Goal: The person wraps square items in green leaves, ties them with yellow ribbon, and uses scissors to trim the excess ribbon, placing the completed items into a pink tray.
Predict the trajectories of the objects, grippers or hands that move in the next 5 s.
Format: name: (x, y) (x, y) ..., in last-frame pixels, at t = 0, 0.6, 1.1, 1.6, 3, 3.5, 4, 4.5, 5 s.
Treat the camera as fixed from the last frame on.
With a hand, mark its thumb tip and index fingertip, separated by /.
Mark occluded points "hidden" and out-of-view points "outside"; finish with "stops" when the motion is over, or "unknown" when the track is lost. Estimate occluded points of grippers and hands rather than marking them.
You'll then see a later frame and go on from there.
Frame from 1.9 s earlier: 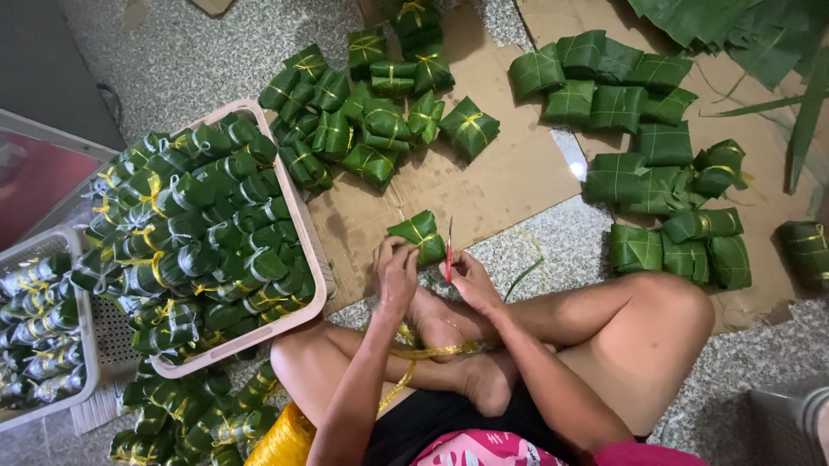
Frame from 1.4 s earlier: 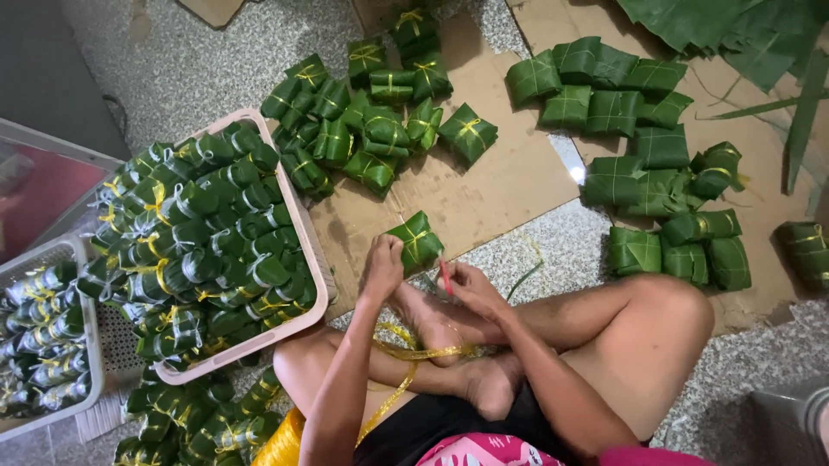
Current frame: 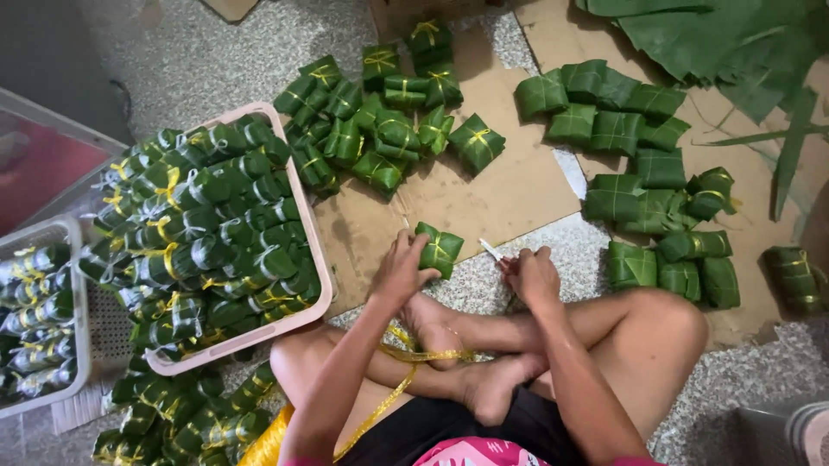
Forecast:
square leaf parcel with yellow ribbon: (438, 250) (429, 245) (429, 243) (438, 236) (350, 188) stops
square leaf parcel: (658, 211) (658, 211) (658, 211) (658, 211) (658, 211) (632, 198) (515, 216) (426, 234) (435, 242)
yellow ribbon: (420, 356) (420, 356) (420, 356) (420, 356) (426, 342) (422, 343) (420, 339) (412, 340) (408, 333)
left hand: (435, 278)/(428, 239) (434, 270)/(417, 250) (428, 268)/(418, 254) (430, 263)/(423, 217) (411, 277)/(394, 264) (413, 272)/(398, 260) (412, 271)/(402, 260) (391, 281)/(388, 270) (409, 360)/(406, 314)
right hand: (508, 279)/(522, 262) (430, 264)/(435, 246) (426, 263)/(436, 248) (486, 260)/(492, 246) (564, 188)/(588, 166) (618, 210)/(655, 180) (529, 209)/(540, 196) (435, 268)/(443, 240) (436, 327)/(432, 324)

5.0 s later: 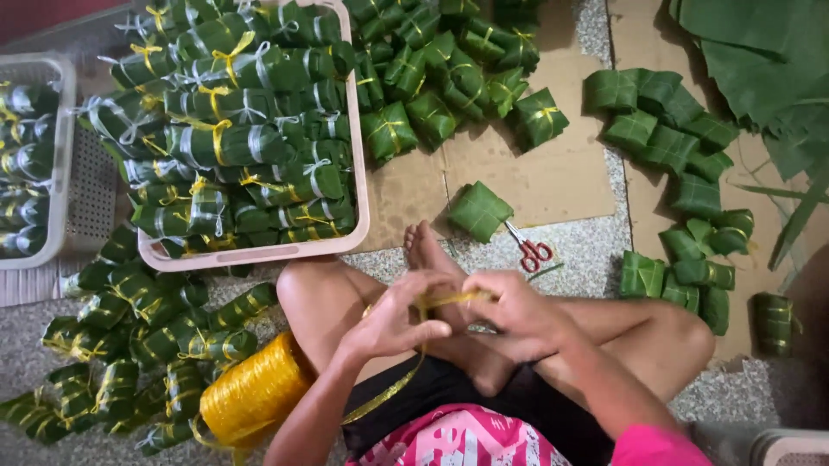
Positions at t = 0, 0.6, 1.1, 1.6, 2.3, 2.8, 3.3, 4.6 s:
yellow ribbon: (440, 300) (432, 240) (462, 258) (447, 278) (436, 282) (433, 275) (429, 288) (420, 281)
left hand: (444, 328)/(449, 281) (389, 174)/(405, 173) (407, 262)/(406, 245) (450, 298)/(454, 293) (429, 295)/(431, 282) (435, 297)/(434, 283) (435, 301)/(434, 295) (407, 266)/(410, 260)
right hand: (467, 302)/(464, 298) (475, 295)/(424, 274) (478, 308)/(474, 301) (466, 311)/(465, 306) (452, 321)/(446, 315) (446, 314)/(442, 306) (446, 315)/(456, 310) (447, 334)/(451, 322)

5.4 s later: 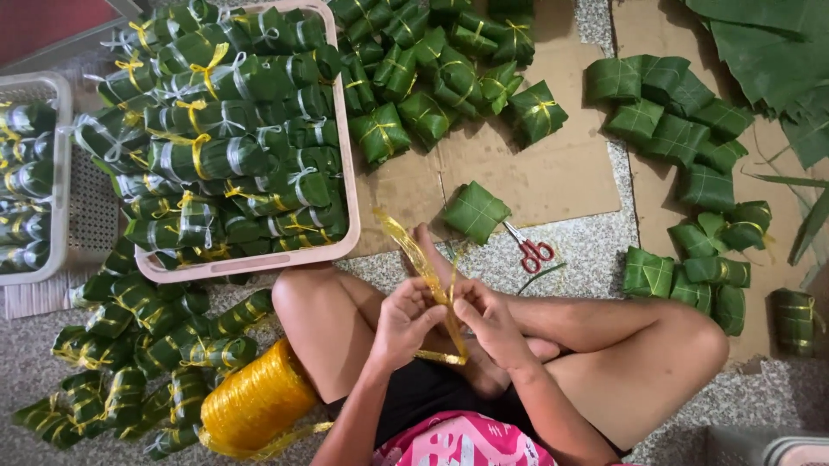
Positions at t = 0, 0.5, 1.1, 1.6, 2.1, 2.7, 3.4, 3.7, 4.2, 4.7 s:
yellow ribbon: (438, 291) (437, 289) (440, 295) (437, 290) (441, 293) (440, 295) (445, 292) (447, 292) (429, 289) (492, 283)
left hand: (448, 310)/(440, 283) (440, 311)/(429, 278) (447, 315)/(445, 314) (442, 312)/(445, 302) (443, 313)/(442, 306) (442, 311)/(441, 311) (445, 310)/(445, 303) (447, 309)/(445, 304) (435, 302)/(434, 297) outside
right hand: (449, 298)/(446, 302) (453, 315)/(457, 317) (449, 315)/(453, 318) (454, 308)/(454, 303) (453, 310)/(454, 306) (454, 316)/(456, 313) (451, 310)/(452, 298) (454, 309)/(452, 306) (445, 316)/(448, 293) (503, 300)/(501, 305)

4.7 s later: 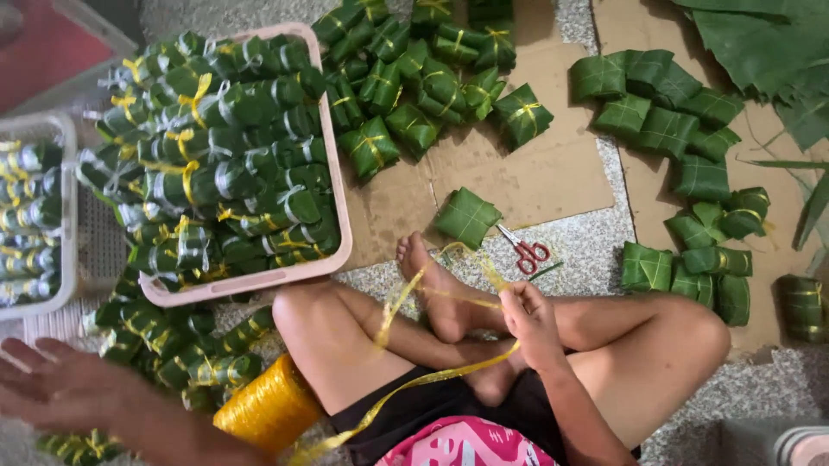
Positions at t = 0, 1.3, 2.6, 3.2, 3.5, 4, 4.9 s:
square leaf parcel: (466, 217) (466, 217) (466, 217) (465, 213) (462, 213) (466, 217) (439, 313)
yellow ribbon: (492, 278) (303, 324) (468, 309) (467, 308) (467, 308) (467, 308) (484, 324)
left hand: (19, 383)/(0, 355) (88, 273)/(111, 276) (409, 212)/(412, 212) (453, 213)/(441, 205) (454, 215)/(436, 213) (461, 214)/(443, 202) (422, 314)/(440, 282)
right hand: (504, 295)/(502, 300) (483, 333)/(465, 328) (721, 257)/(717, 279) (481, 220)/(491, 209) (480, 215)/(487, 206) (483, 226)/(483, 220) (486, 273)/(474, 285)

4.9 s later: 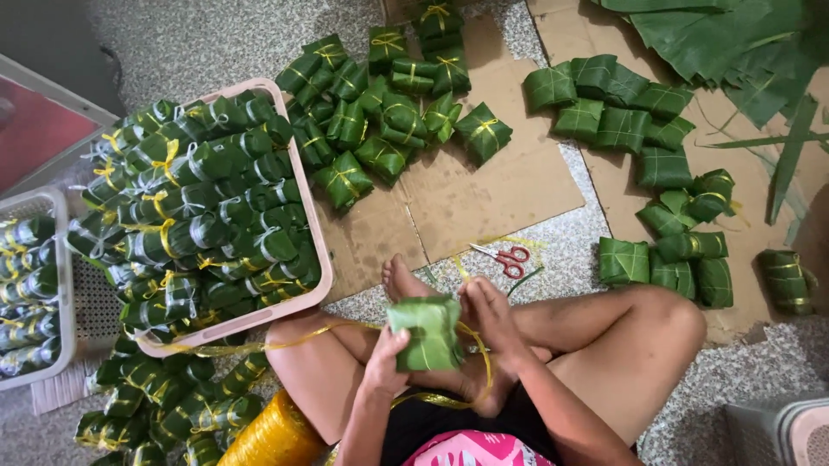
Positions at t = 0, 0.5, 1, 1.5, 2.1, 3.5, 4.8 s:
square leaf parcel: (425, 333) (426, 337) (398, 299) (406, 295) (428, 339) (402, 221) (422, 214)
yellow ribbon: (477, 339) (459, 397) (459, 330) (445, 337) (480, 382) (394, 298) (411, 299)
left hand: (406, 336)/(424, 302) (409, 340)/(419, 314) (391, 305)/(390, 272) (414, 309)/(396, 271) (434, 342)/(415, 292) (374, 201)/(383, 209) (388, 196)/(385, 201)
right hand: (468, 288)/(458, 301) (447, 343)/(440, 330) (441, 358)/(434, 358) (447, 362)/(448, 363) (442, 304)/(439, 298) (411, 254)/(435, 246) (448, 229)/(447, 235)

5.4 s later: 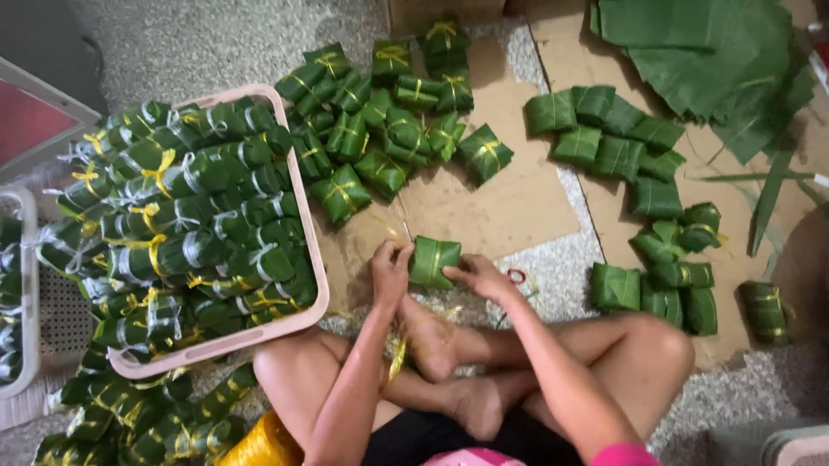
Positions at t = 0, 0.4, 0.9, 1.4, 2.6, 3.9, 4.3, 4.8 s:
yellow ribbon: (398, 343) (416, 336) (433, 341) (435, 323) (442, 365) (428, 346) (434, 348) (440, 347)
left hand: (411, 245)/(408, 249) (446, 265)/(446, 262) (453, 264)/(456, 259) (452, 267)/(455, 266) (446, 278)/(449, 279) (444, 270)/(435, 269) stops
right hand: (439, 269)/(451, 278) (442, 267)/(456, 277) (471, 261)/(468, 273) (475, 257)/(469, 259) (463, 266)/(451, 259) (472, 262)/(474, 290) (465, 254)/(463, 276) (458, 269)/(467, 281)

